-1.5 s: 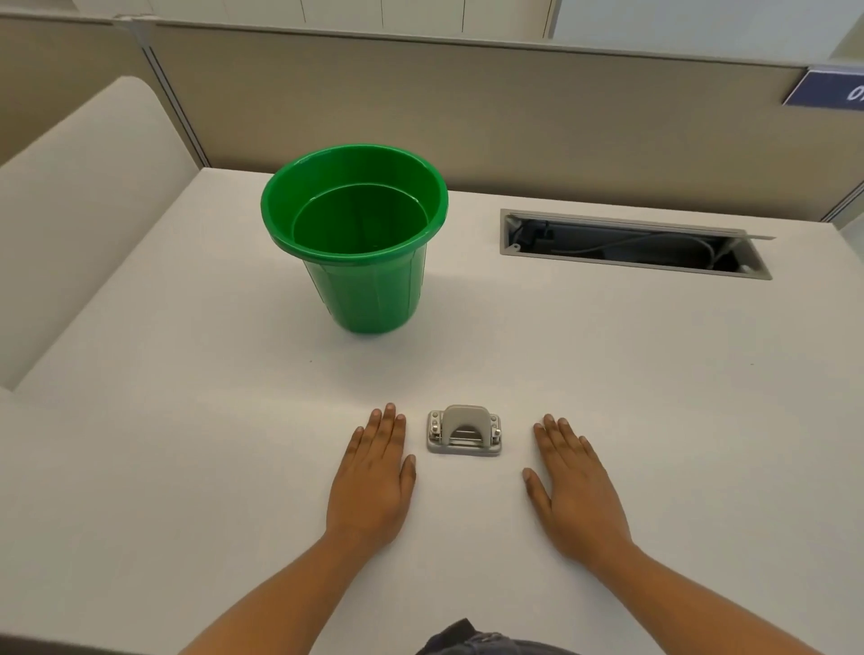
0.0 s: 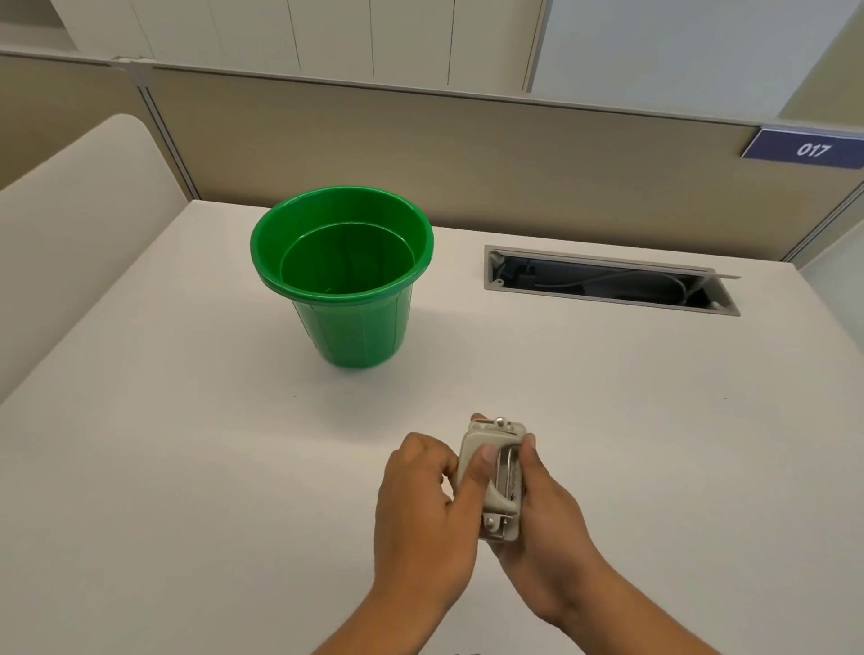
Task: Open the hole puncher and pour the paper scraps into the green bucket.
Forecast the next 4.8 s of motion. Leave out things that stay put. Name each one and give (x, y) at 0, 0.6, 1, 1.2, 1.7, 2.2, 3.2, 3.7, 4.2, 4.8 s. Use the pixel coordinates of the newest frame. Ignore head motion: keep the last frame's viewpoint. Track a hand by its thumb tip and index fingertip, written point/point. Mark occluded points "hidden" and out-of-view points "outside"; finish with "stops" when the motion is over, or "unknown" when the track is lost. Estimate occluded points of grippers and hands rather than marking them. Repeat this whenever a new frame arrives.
grey metal hole puncher: (493, 478) (503, 487) (502, 486) (492, 476) (477, 455) (491, 464) (437, 442) (414, 444) (384, 432) (308, 342)
clear plastic puncher tray: hidden hidden hidden hidden hidden hidden (504, 459) (504, 458) (494, 438) (405, 214)
white paper scraps: hidden hidden hidden hidden hidden hidden (503, 460) (500, 458) (489, 438) (383, 205)
left hand: (489, 447)/(464, 489) (497, 424)/(498, 467) (496, 426)/(497, 464) (483, 410)/(486, 460) (466, 386)/(470, 438) (481, 396)/(484, 444) (401, 386)/(467, 395) (378, 394)/(439, 410) (347, 390)/(400, 399) (266, 304)/(326, 305)
right hand: (524, 432)/(466, 425) (520, 431)/(463, 424) (516, 426)/(466, 423) (518, 427)/(459, 429) (500, 534)/(442, 453) (519, 415)/(451, 421) (526, 415)/(464, 412) (524, 413)/(462, 416) (512, 395)/(455, 396) (416, 178)/(374, 196)

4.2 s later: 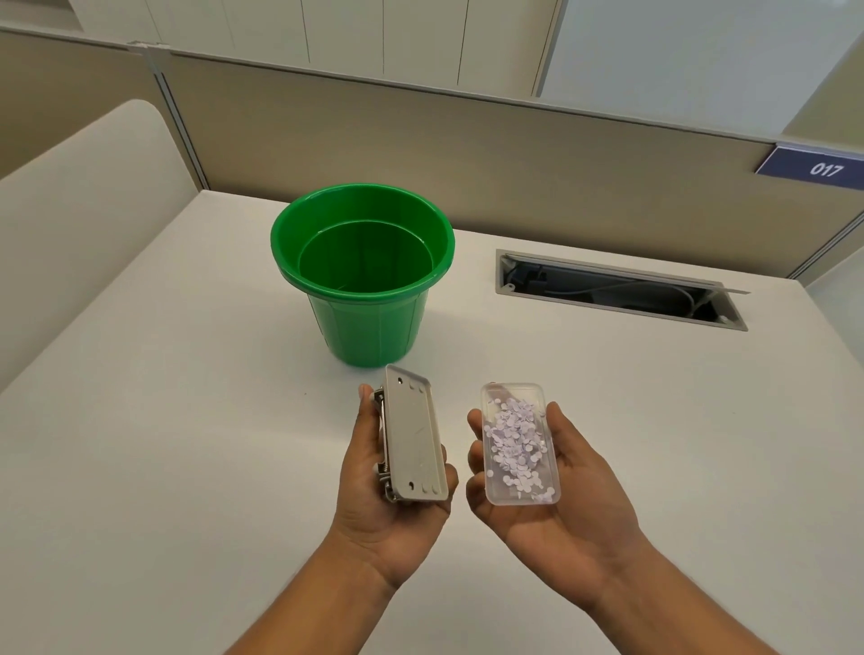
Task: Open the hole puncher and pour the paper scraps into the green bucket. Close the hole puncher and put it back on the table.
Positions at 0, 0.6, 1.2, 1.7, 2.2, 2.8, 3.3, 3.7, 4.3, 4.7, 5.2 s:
grey metal hole puncher: (412, 435) (342, 344) (322, 350) (329, 350) (350, 353) (445, 457) (524, 506) (510, 499) (503, 502) (508, 517) (529, 528)
clear plastic puncher tray: (520, 444) (432, 216) (383, 233) (387, 231) (423, 185) (494, 464) (556, 514) hidden hidden hidden hidden
white paper scraps: (517, 444) (417, 205) (340, 286) (340, 286) (340, 286) hidden hidden hidden hidden hidden hidden
left hand: (373, 391)/(428, 402) (295, 301)/(356, 304) (271, 309)/(332, 313) (284, 311)/(333, 309) (305, 311)/(355, 313) (420, 393)/(464, 421) (504, 431)/(530, 461) (503, 432)/(500, 476) (487, 440)/(498, 478) (487, 450)/(498, 469) (496, 472)/(500, 490)
right hand: (539, 402)/(480, 401) (446, 180)/(401, 196) (350, 209)/(357, 212) (357, 222)/(375, 201) (445, 140)/(402, 161) (518, 424)/(465, 420) (552, 464)/(496, 454) (536, 460)/(478, 452) (516, 462)/(487, 461) (518, 477)/(490, 475) (517, 472)/(496, 492)

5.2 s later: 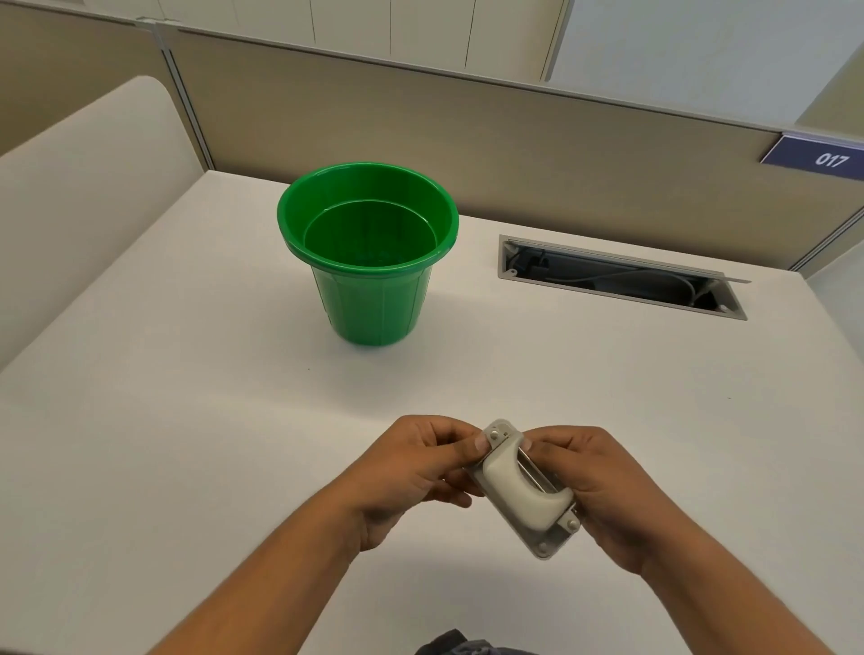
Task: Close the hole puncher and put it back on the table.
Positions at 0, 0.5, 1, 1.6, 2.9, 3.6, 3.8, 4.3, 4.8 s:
grey metal hole puncher: (524, 489) (511, 474) (496, 440) (508, 502) (496, 449) (476, 462) stops
left hand: (494, 435)/(497, 455) (475, 425)/(485, 439) (451, 400)/(470, 409) (509, 431)/(512, 444) (449, 432)/(467, 439) (442, 450)/(445, 461) (444, 454)/(448, 464) (442, 457)/(446, 465) (417, 447)/(420, 439)
right hand: (514, 436)/(493, 456) (530, 447)/(516, 471) (544, 447)/(525, 457) (525, 429)/(498, 445) (530, 478)/(529, 472) (505, 479)/(508, 472) (504, 483)/(506, 477) (509, 482)/(508, 478) (540, 482)/(527, 457)

